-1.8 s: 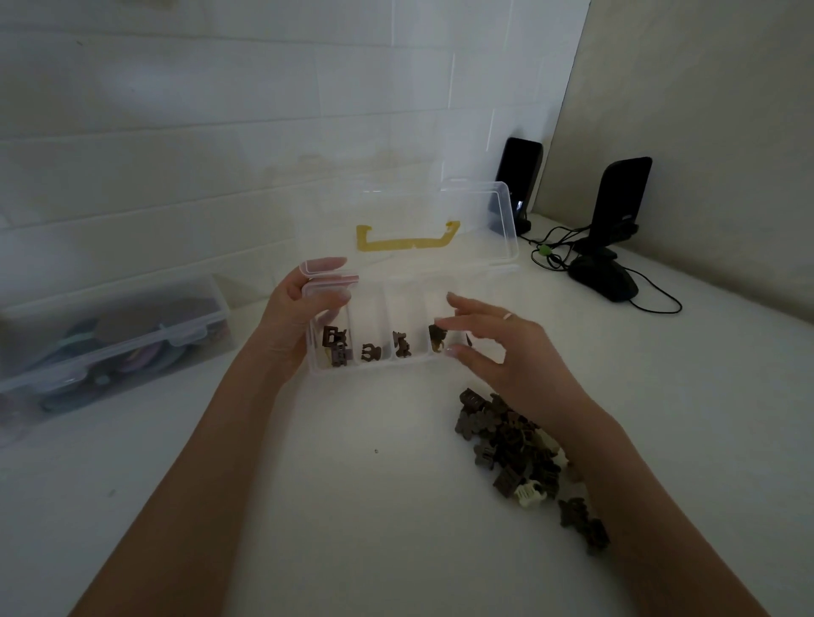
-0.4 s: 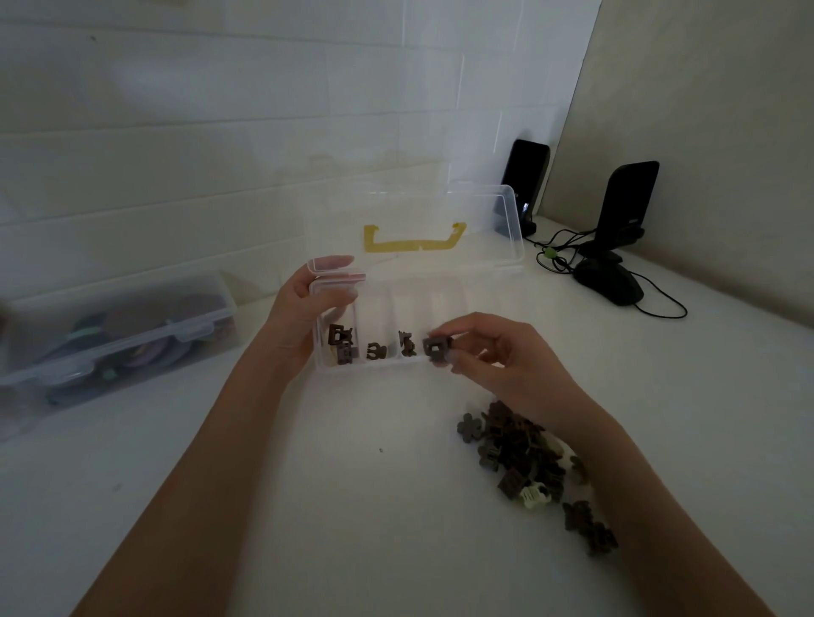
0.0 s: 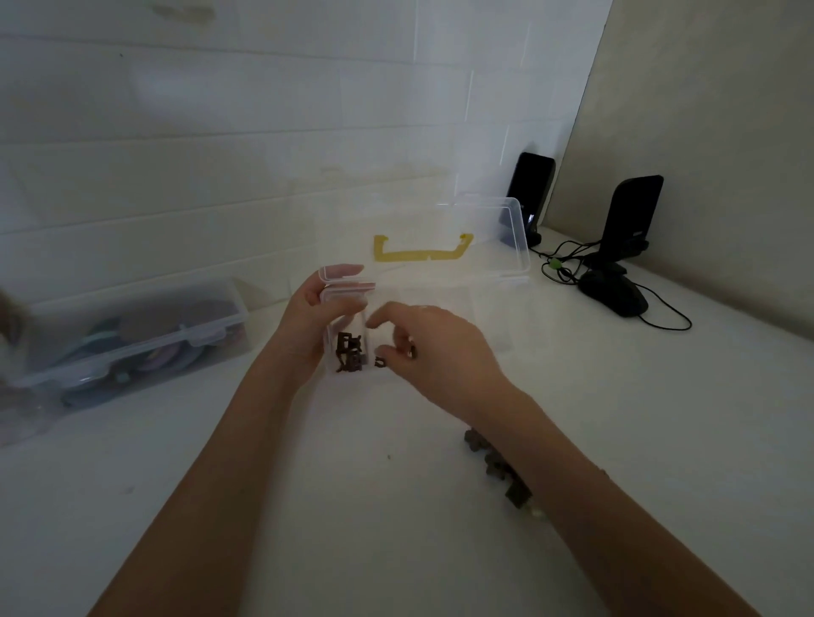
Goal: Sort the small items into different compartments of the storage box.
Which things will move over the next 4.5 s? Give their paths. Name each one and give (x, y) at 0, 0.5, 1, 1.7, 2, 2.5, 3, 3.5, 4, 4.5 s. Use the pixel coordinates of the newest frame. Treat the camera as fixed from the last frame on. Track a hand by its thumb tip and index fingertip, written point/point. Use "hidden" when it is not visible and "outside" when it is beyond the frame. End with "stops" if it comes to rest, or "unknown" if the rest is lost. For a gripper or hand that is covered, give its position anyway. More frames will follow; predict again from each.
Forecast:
taupe flower hair clip: (474, 439) (474, 439) (470, 413) (452, 351) (444, 320) (452, 350) (452, 350) hidden hidden hidden
taupe hair clip: hidden hidden hidden hidden hidden (500, 431) (496, 423) (459, 350) stops
right hand: (379, 341)/(366, 323) (481, 441)/(465, 416) (470, 412)/(464, 406) (502, 356)/(464, 357) (510, 364)/(448, 323) (498, 385)/(473, 391) (478, 435)/(459, 419) (461, 347)/(448, 343) (502, 381)/(482, 377) (476, 393)/(477, 392)

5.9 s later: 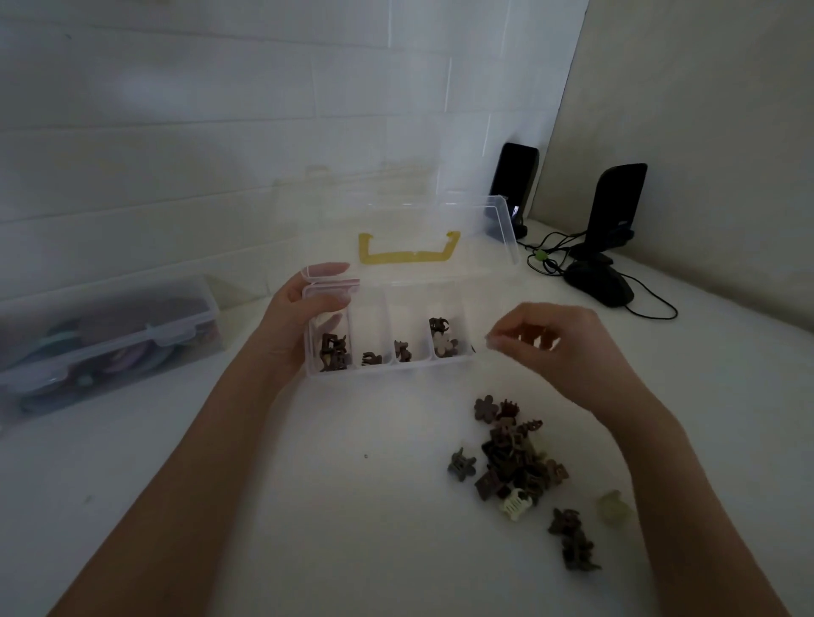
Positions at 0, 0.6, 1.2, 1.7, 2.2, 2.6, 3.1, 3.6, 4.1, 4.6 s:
clear storage box with yellow handle: (410, 291) (410, 290) (410, 291) (411, 290) (410, 291) (409, 290) (409, 290) (411, 292) (420, 294) (427, 295)
gray-brown flower hair clip: (486, 408) (485, 407) (468, 345) (472, 323) (443, 332) (443, 332) (443, 332) hidden hidden hidden
gray star hair clip: (462, 464) (462, 464) (462, 464) (462, 464) (462, 464) (462, 464) (462, 464) (462, 374) (481, 331) (481, 323)
left hand: (349, 301)/(348, 268) (351, 299)/(350, 267) (350, 300)/(351, 269) (350, 299)/(351, 267) (348, 300)/(349, 268) (349, 299)/(350, 268) (349, 300)/(350, 268) (355, 304)/(350, 270) (364, 305)/(360, 271) (373, 306)/(368, 273)
right hand: (488, 340)/(486, 343) (479, 411)/(465, 406) (478, 342)/(469, 330) (476, 321)/(468, 310) (505, 351)/(477, 362) (502, 386)/(473, 394) (456, 460)/(438, 451) (463, 364)/(456, 367) (474, 340)/(476, 324) (482, 330)/(479, 309)

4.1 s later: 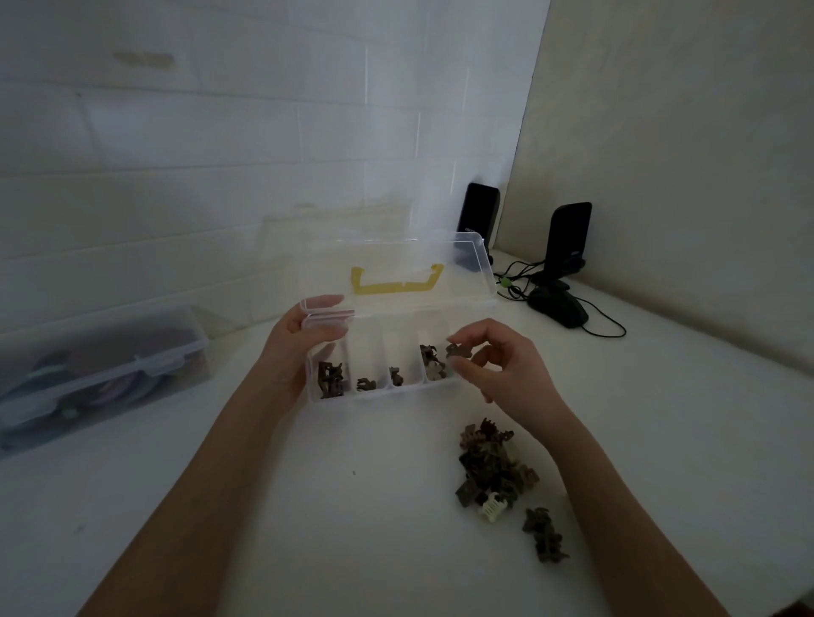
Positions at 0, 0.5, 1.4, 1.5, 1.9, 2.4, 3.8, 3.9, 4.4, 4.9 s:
gray star hair clip: (455, 351) (455, 344) (449, 341) (449, 342) (442, 354) (437, 341) (424, 344) (424, 344) hidden hidden
right hand: (450, 359)/(451, 345) (456, 350)/(453, 332) (453, 351)/(459, 340) (452, 352)/(461, 343) (452, 350)/(463, 347) (465, 360)/(439, 345) (482, 378)/(466, 378) (482, 390)/(463, 396) (462, 442)/(447, 437) (475, 422)/(458, 420)

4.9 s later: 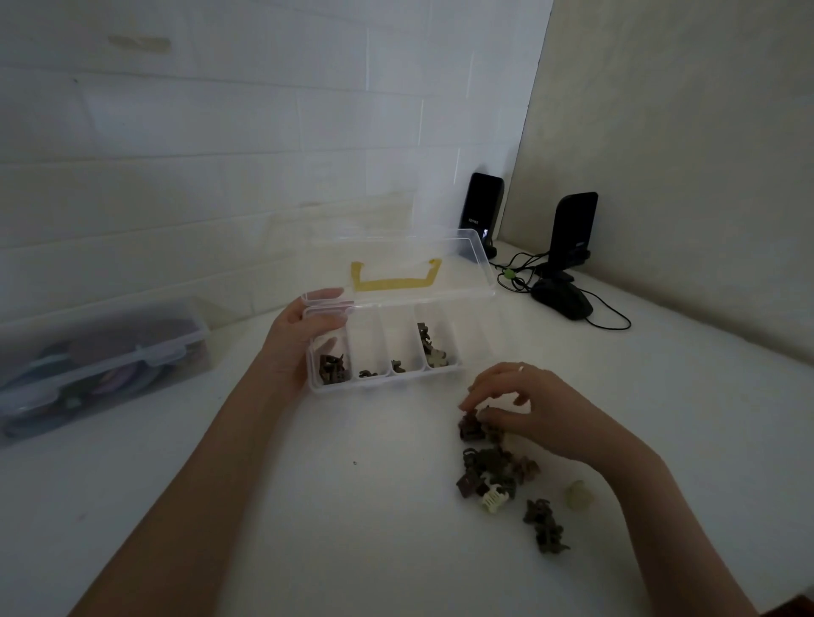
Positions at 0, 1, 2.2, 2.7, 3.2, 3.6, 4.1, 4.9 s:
clear storage box with yellow handle: (399, 313) (400, 313) (384, 310) stops
taupe flower hair clip: (476, 419) (465, 408) (432, 314) (415, 336) (415, 336) (415, 336) hidden hidden
light gray flower hair clip: hidden hidden (410, 400) (410, 400) (410, 400) (411, 371) (409, 330) (409, 330)
left hand: (347, 317)/(343, 291) (346, 319)/(342, 293) (331, 318)/(328, 292) (330, 316)/(329, 292) (326, 315)/(323, 291) stops
right hand: (477, 414)/(460, 412) (463, 422)/(464, 401) (434, 322)/(429, 302) (442, 374)/(420, 374) (411, 398)/(395, 393) (408, 376)/(405, 370) (451, 333)/(427, 328) (451, 391)/(437, 391)

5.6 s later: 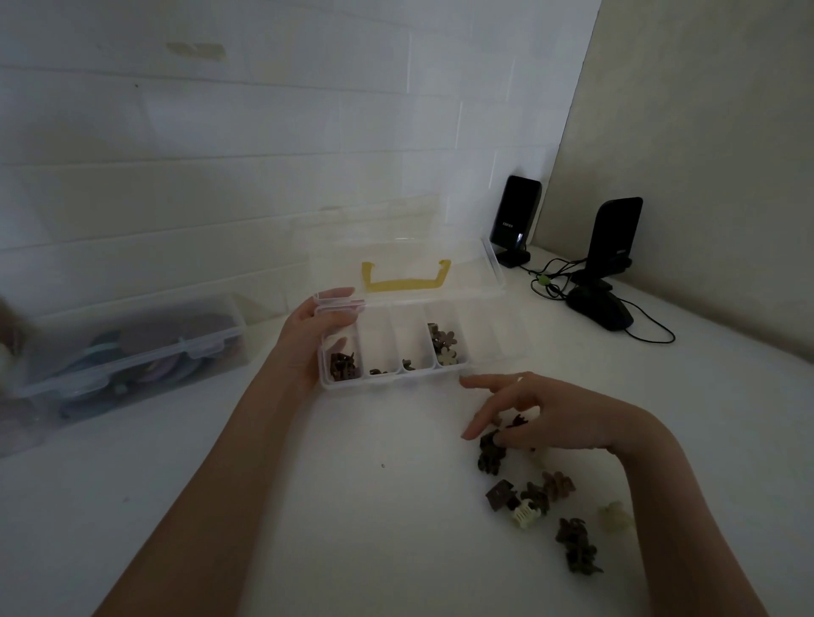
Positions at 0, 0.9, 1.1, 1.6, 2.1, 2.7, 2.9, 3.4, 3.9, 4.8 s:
brown flower hair clip: (557, 485) (557, 485) (562, 479) (526, 426) (448, 332) (448, 332) (448, 332) (448, 332) (448, 332) hidden
dark gray hair clip: (534, 496) (534, 496) (534, 496) (534, 496) (534, 496) (534, 496) (534, 496) (534, 496) (540, 493) (450, 338)
right hand: (492, 441)/(464, 439) (529, 468)/(528, 451) (540, 491)/(541, 473) (518, 431)/(509, 429) (475, 338)/(465, 333) (509, 431)/(490, 425) (505, 440)/(484, 424) (520, 468)/(506, 454) (534, 501)/(525, 479) (455, 338)/(453, 321)

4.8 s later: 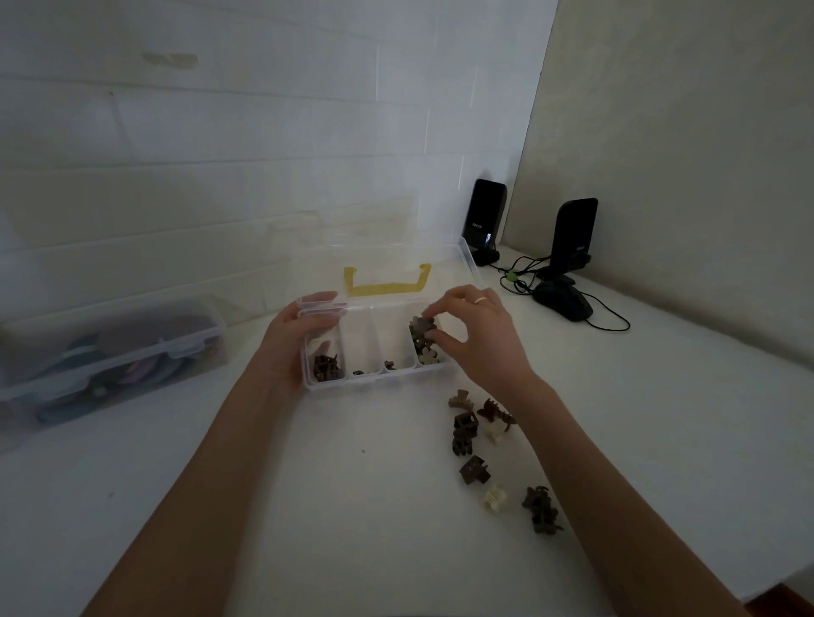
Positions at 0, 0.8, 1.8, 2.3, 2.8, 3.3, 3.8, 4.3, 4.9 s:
dark olive hair clip: (537, 499) (537, 499) (541, 494) (505, 426) (502, 432) (489, 441) stops
dark star hair clip: (546, 520) (546, 520) (525, 461) (516, 435) (508, 426) (495, 406) (432, 348) stops
right hand: (428, 329)/(425, 314) (444, 330)/(433, 315) (496, 479)/(507, 473) (476, 436)/(478, 414) (499, 442)/(499, 421) (491, 420)/(485, 403) (436, 346)/(428, 340) (466, 346)/(453, 320) (535, 375)/(523, 364)

